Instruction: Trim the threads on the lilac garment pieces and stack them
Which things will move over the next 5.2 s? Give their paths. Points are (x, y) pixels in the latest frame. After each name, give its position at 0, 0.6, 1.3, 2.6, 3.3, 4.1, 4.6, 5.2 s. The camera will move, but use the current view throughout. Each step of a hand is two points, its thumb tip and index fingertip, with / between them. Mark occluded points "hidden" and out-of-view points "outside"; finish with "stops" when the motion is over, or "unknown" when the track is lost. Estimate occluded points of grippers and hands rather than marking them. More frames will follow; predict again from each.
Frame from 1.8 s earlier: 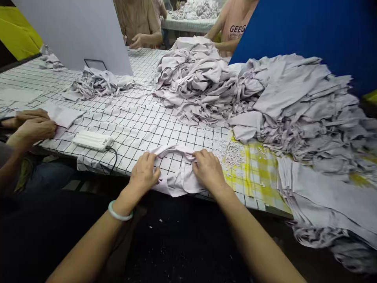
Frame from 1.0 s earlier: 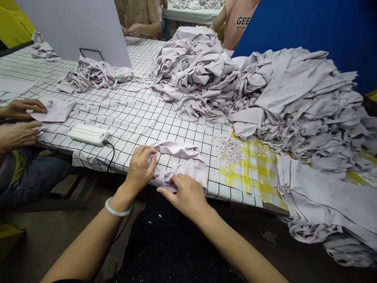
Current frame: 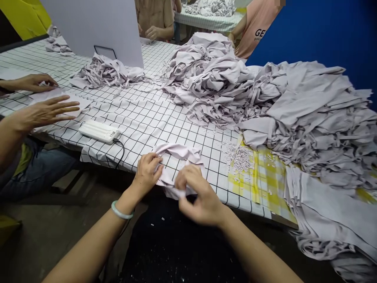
lilac garment piece with straps: (177, 167) (188, 169) (188, 171) (185, 162) (186, 164) (186, 156) (184, 157) (180, 154)
left hand: (161, 165)/(164, 161) (183, 154)/(181, 149) (183, 156)/(185, 152) (153, 148)/(157, 149) (166, 144)/(163, 144) (153, 149)/(153, 149) (155, 141)/(153, 142) (150, 138)/(150, 140)
right hand: (183, 199)/(182, 202) (223, 154)/(224, 164) (200, 155)/(197, 153) (226, 169)/(220, 156) (215, 161)/(220, 163) (227, 167)/(224, 166) (213, 143)/(216, 148) (208, 144)/(213, 149)

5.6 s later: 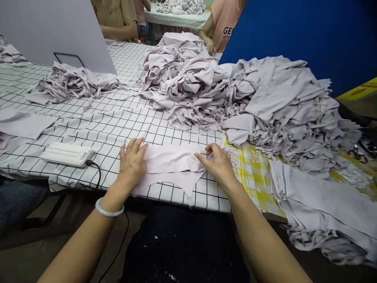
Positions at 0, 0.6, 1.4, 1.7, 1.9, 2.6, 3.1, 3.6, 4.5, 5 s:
lilac garment piece with straps: (171, 164) (168, 165) (163, 161) (163, 159) (164, 158) (175, 167) (175, 166) (167, 161) (172, 161) (168, 159)
left hand: (140, 158)/(148, 145) (134, 153)/(131, 154) (196, 161)/(203, 153) (201, 162)/(201, 146) (199, 163)/(202, 148) (202, 204)/(207, 198) (200, 199)/(205, 201) (198, 171)/(202, 175) (196, 184)/(197, 186) (190, 166)/(193, 169)
right hand: (197, 155)/(204, 154) (200, 158)/(204, 161) (212, 170)/(208, 169) (217, 170)/(211, 167) (223, 186)/(220, 179) (230, 252)/(219, 244) (227, 155)/(220, 154) (205, 165)/(198, 159) (201, 188)/(202, 196) (199, 170)/(200, 175)

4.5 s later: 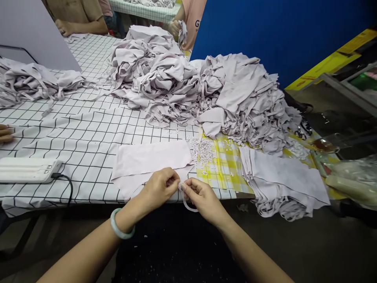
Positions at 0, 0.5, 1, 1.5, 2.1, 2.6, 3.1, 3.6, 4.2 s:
lilac garment piece with straps: (151, 161) (148, 159) (147, 158) (144, 157) (145, 158) (145, 157) (141, 159) (150, 161) (151, 160)
left hand: (176, 180)/(177, 182) (171, 163)/(174, 165) (171, 162)/(173, 166) (175, 154)/(180, 150) (182, 160)/(184, 145) (183, 163)/(184, 145) (180, 160)/(182, 145) (183, 158)/(185, 161) (189, 164)/(190, 159)
right hand: (180, 183)/(183, 190) (179, 166)/(180, 170) (178, 164)/(178, 166) (180, 170)/(179, 176) (195, 161)/(196, 162) (199, 163)/(197, 165) (189, 173)/(188, 158) (195, 158)/(193, 162) (195, 160)/(194, 159)

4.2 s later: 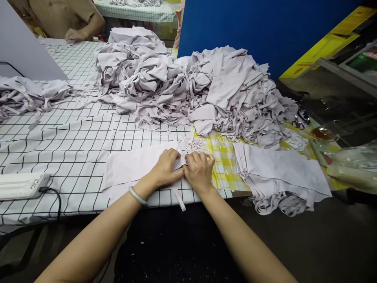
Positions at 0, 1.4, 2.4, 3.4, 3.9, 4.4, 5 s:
lilac garment piece with straps: (141, 166) (141, 165) (136, 162) (133, 180) (115, 180) (131, 175) (143, 168)
left hand: (181, 167)/(181, 162) (179, 166)/(180, 158) (172, 160)/(175, 147) (117, 217)/(122, 213) (112, 218)/(117, 217) (118, 198)/(121, 203) (134, 184)/(137, 180)
right hand: (187, 162)/(186, 161) (185, 144)/(188, 149) (194, 169)/(190, 166) (115, 257)/(105, 265) (112, 155)/(114, 156) (122, 205)/(111, 202) (136, 185)/(139, 192)

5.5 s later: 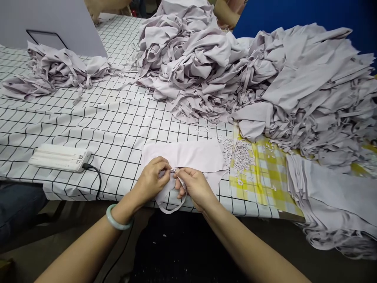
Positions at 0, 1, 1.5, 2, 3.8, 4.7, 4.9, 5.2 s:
lilac garment piece with straps: (184, 160) (178, 164) (177, 166) outside (355, 196) stops
lilac garment piece with straps: hidden hidden hidden hidden hidden (161, 150) (180, 193) (179, 158)
left hand: (167, 170)/(171, 173) (148, 155)/(144, 152) (143, 153)/(138, 152) outside/(360, 224) unknown
right hand: (175, 171)/(174, 176) (213, 180)/(208, 175) (216, 143)/(217, 142) unknown

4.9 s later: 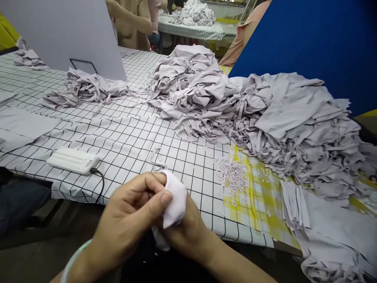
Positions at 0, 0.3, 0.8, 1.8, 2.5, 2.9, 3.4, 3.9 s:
lilac garment piece with straps: (173, 200) (176, 171) (180, 163) (175, 171) (179, 187) (183, 206) (180, 191) (180, 184)
left hand: (168, 193)/(159, 202) (148, 162)/(147, 168) (160, 148)/(159, 150) (156, 169)/(160, 170) unknown
right hand: (157, 225)/(163, 183) (196, 156)/(201, 142) (203, 150)/(208, 152) (185, 179)/(190, 171) unknown

